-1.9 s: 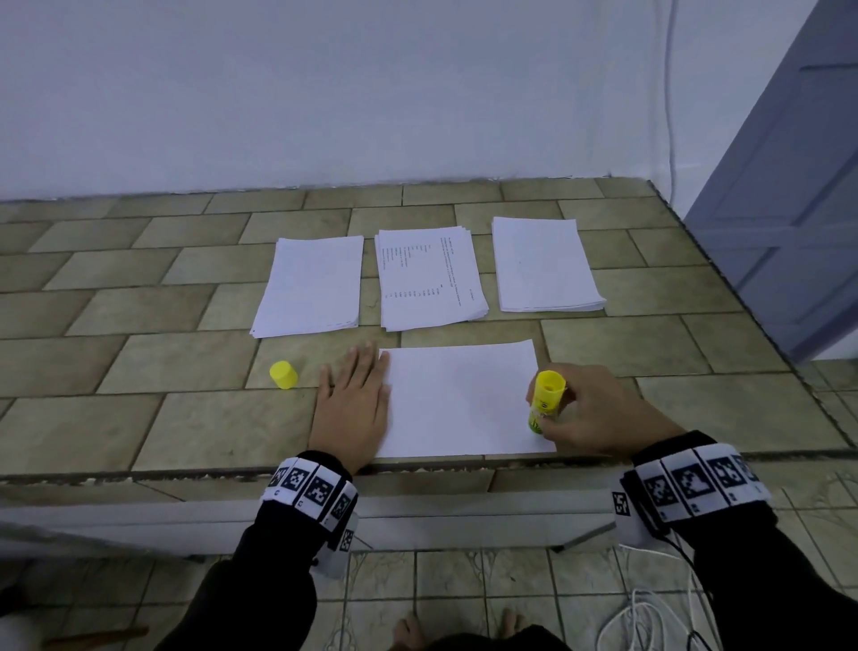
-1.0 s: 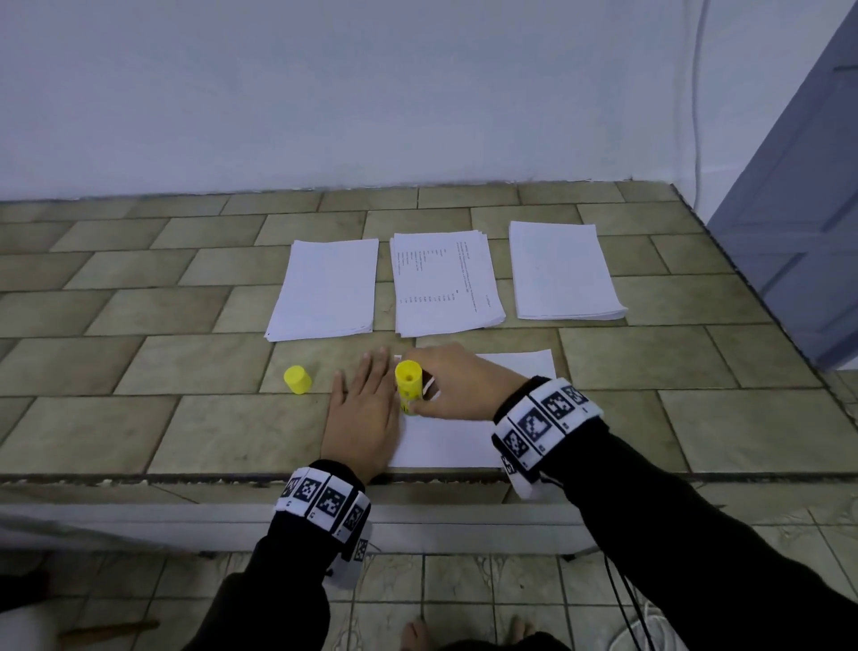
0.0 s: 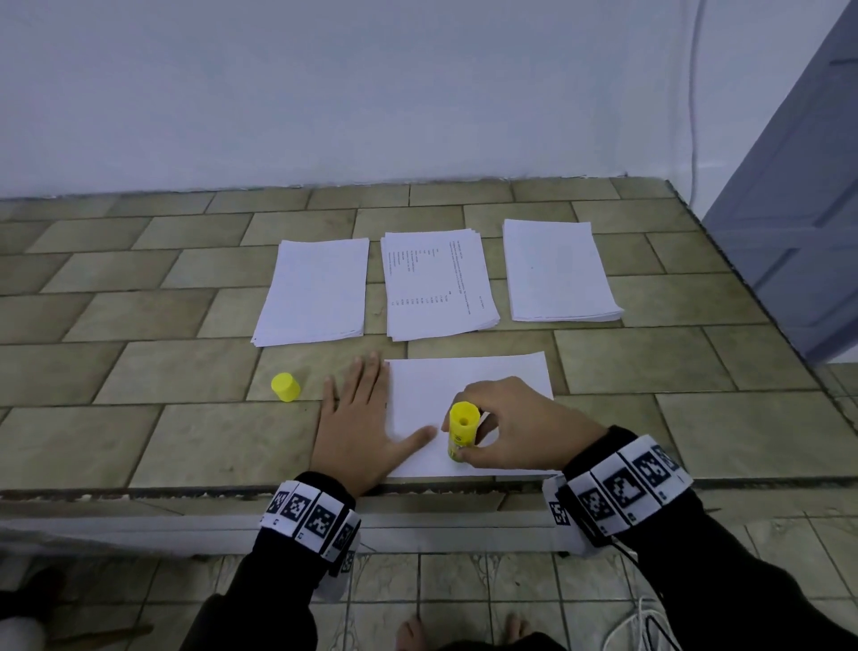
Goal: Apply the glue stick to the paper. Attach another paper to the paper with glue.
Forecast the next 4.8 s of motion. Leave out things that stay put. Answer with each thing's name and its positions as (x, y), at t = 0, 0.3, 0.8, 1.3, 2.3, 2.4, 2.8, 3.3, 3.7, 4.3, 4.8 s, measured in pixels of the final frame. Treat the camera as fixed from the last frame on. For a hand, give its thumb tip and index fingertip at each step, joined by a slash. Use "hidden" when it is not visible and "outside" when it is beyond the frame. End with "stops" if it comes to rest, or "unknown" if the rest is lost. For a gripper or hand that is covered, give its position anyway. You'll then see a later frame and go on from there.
yellow glue stick: (463, 430) (460, 377) (502, 376) (524, 406) (565, 354) (594, 339) (621, 320) stops
blank white paper sheet: (556, 268) (556, 268) (556, 268) (556, 268) (556, 268) (556, 268) (556, 268) (556, 268) (555, 264) (494, 296) (451, 365)
left hand: (431, 426)/(384, 359) (432, 426)/(385, 359) (426, 421)/(382, 360) (423, 421)/(379, 360) (422, 421)/(379, 359) (423, 422)/(379, 360) (422, 420)/(381, 360) (417, 413)/(382, 358) (413, 411)/(380, 357) (376, 381)/(359, 346) (379, 382)/(369, 325)
right hand: (455, 445)/(451, 429) (456, 396)/(459, 389) (492, 395)/(494, 388) (516, 425)/(502, 410) (569, 372)/(571, 354) (582, 343)/(600, 324) (609, 332)/(640, 315) (542, 278)/(549, 259) (525, 306)/(548, 295) (503, 330)/(496, 304) (510, 402)/(490, 378)

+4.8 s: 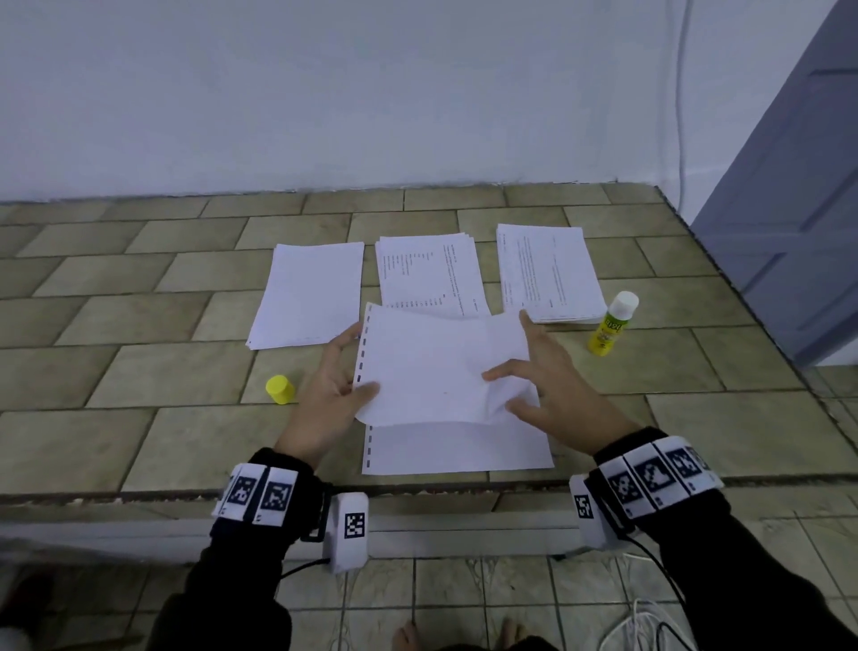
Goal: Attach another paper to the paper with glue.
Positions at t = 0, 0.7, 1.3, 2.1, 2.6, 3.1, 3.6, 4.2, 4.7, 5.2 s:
blank white paper sheet: (445, 366) (453, 401) (456, 409) (456, 411) stops
left hand: (374, 384)/(364, 328) (383, 406)/(397, 376) (390, 423)/(396, 397) (389, 428)/(392, 400) (388, 433)/(392, 403) (404, 402)/(387, 363) (402, 405)/(386, 375) (402, 403)/(389, 373) (402, 404)/(382, 372) (401, 406)/(381, 373)
right hand: (504, 403)/(484, 379) (520, 412)/(515, 388) (533, 427)/(520, 397) (532, 429)/(519, 399) (531, 430)/(519, 400) (509, 406)/(506, 380) (451, 406)/(467, 362) (409, 428)/(424, 397) (497, 389)/(520, 354) (425, 403)/(439, 362)

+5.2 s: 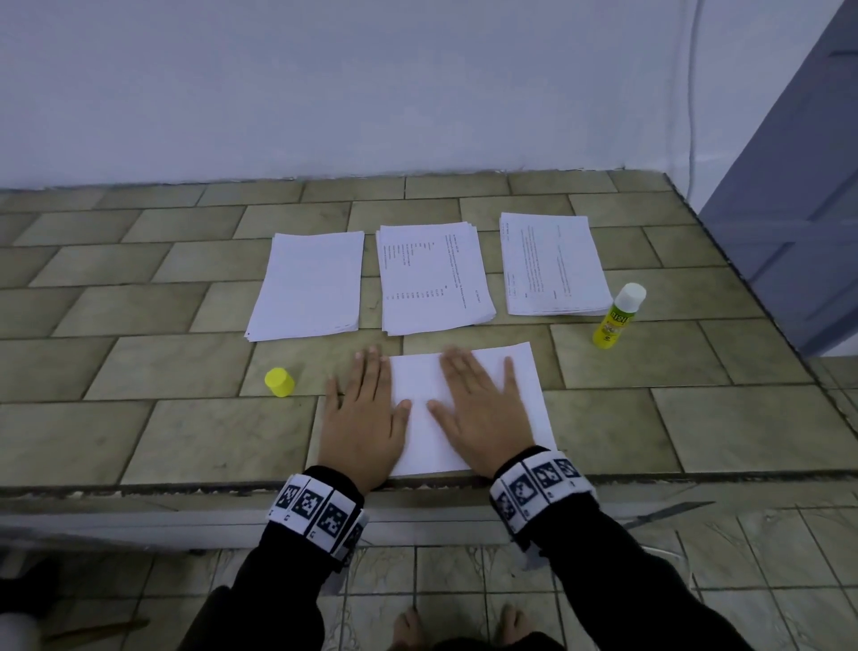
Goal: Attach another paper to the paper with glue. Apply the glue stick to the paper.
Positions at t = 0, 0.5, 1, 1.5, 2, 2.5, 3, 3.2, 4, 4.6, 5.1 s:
yellow glue stick: (619, 315) (619, 315) (619, 315) (619, 315) (619, 315) (619, 315) (619, 315) (619, 315) (587, 323) stops
blank white paper sheet: (453, 409) (453, 409) (459, 412) (452, 291) (431, 274) stops
blank white paper sheet: (310, 285) (310, 285) (310, 285) (310, 285) (310, 285) (310, 285) (310, 285) (310, 285) (308, 281) (417, 267) (464, 408)
left hand: (402, 400)/(382, 366) (406, 394)/(381, 362) (412, 399)/(379, 358) (413, 396)/(361, 343) (412, 397)/(376, 349) (412, 395)/(381, 351) (390, 364)/(368, 326) (343, 304)/(307, 274) (326, 314)/(302, 303) (375, 304)/(366, 272) (388, 439)/(424, 391)
right hand: (426, 397)/(440, 355) (529, 355)/(533, 350) (515, 347)/(508, 350) (530, 284)/(524, 278) (479, 295)/(481, 285) (479, 304)/(486, 292) (571, 279)/(603, 227) (591, 296)/(649, 252) (571, 320)/(582, 308) (572, 319)/(583, 306) (572, 327)/(583, 307)

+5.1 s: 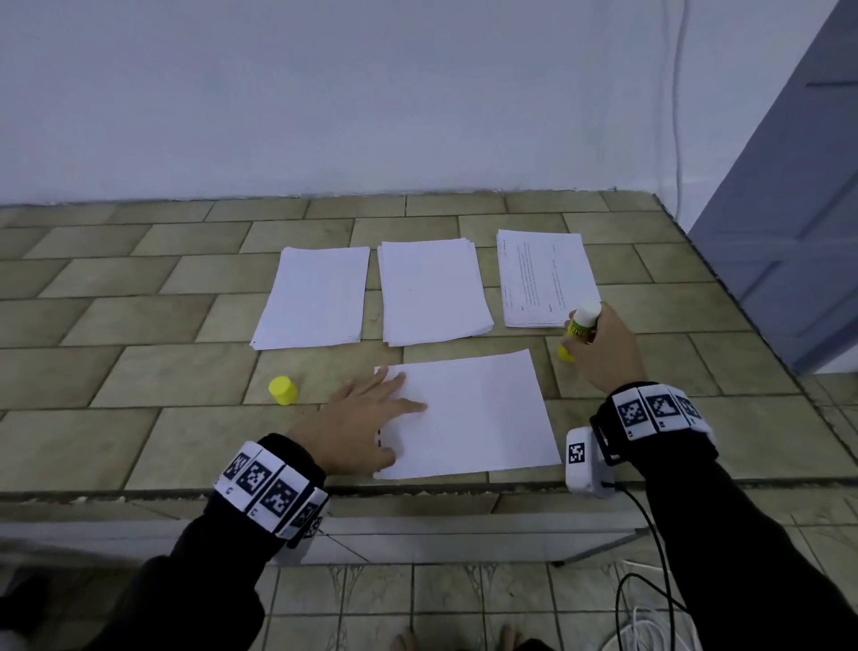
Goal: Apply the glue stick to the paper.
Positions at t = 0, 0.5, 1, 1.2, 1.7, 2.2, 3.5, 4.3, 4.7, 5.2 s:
yellow glue stick: (579, 332) (500, 336) (418, 336) (392, 344) (413, 348) (535, 340) (545, 387) (403, 450) (516, 445) (477, 435)
blank white paper sheet: (463, 415) (459, 416) (447, 429) stops
left hand: (388, 447)/(424, 400) (408, 406)/(379, 361) (410, 412)/(373, 364) (413, 413)/(375, 363) (411, 413)/(374, 365) (415, 417)/(379, 365) (424, 428)/(379, 366) (384, 401)/(378, 366) (373, 398)/(375, 364) (368, 400)/(373, 364)
right hand: (566, 338)/(577, 319) (494, 353)/(498, 328) (408, 355)/(423, 337) (387, 364)/(398, 348) (410, 359)/(422, 342) (528, 345)/(545, 335) (539, 388)/(550, 384) (401, 458)/(404, 442) (501, 447)/(500, 439) (474, 447)/(466, 417)

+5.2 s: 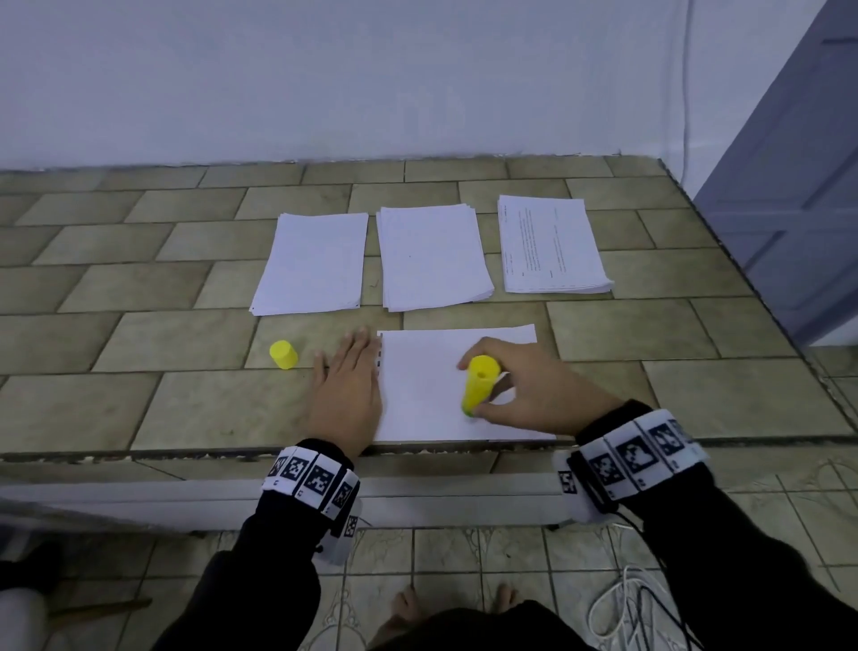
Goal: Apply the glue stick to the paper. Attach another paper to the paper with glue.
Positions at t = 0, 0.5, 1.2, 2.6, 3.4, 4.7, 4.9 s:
yellow glue stick: (479, 384) (385, 374) (457, 368) (516, 367) (515, 296) (596, 284) (596, 284)
left hand: (369, 364)/(373, 329) (379, 376)/(376, 336) (411, 380)/(377, 331) (420, 391)/(373, 334) (416, 388)/(374, 334) (416, 387)/(375, 334) (413, 381)/(380, 333)
right hand: (475, 406)/(466, 377) (384, 394)/(381, 375) (451, 391)/(453, 377) (509, 390)/(506, 371) (511, 319)/(506, 283) (561, 244)/(579, 221) (512, 259)/(511, 238)

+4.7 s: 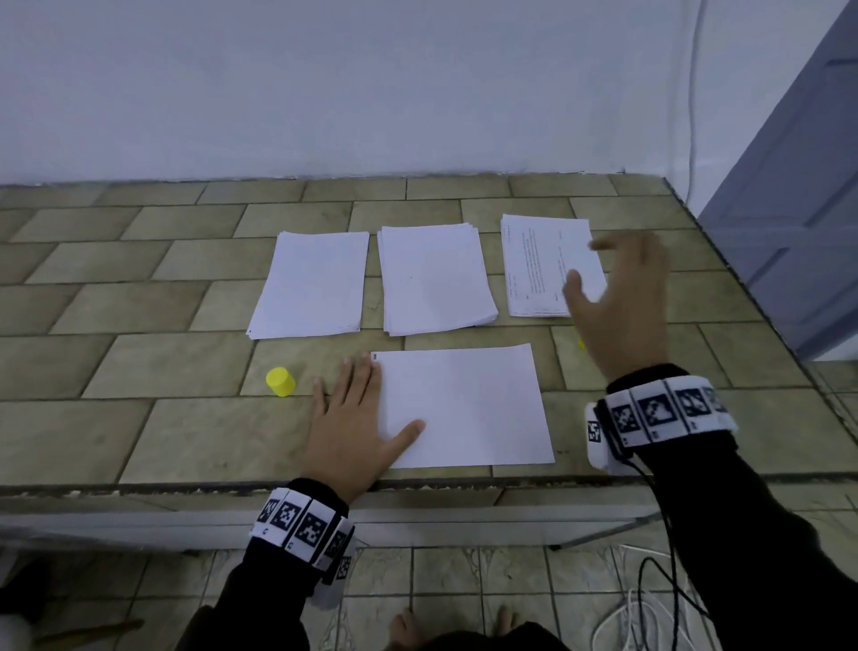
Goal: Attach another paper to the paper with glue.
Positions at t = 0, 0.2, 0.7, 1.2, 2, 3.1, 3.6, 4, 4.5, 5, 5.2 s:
white sheet with printed text: (550, 264) (550, 264) (550, 260) (482, 247) (452, 367) (454, 400) stops
left hand: (417, 418)/(375, 359) (415, 412)/(380, 358) (402, 404)/(383, 357) (390, 393)/(371, 351) (378, 391)/(388, 359) (389, 409)/(391, 387) (386, 412)/(387, 378) (389, 415)/(389, 383) (389, 415)/(386, 383) (401, 387)/(387, 351) (402, 389)/(388, 351)
right hand: (568, 273)/(587, 249) (516, 284)/(516, 262) (527, 300)/(545, 292) (496, 279)/(507, 260) (516, 404)/(502, 368) (529, 414)/(523, 383) (530, 417)/(524, 382) (530, 417)/(523, 383) (532, 420)/(524, 385) (532, 412)/(523, 378) (511, 403)/(505, 361)

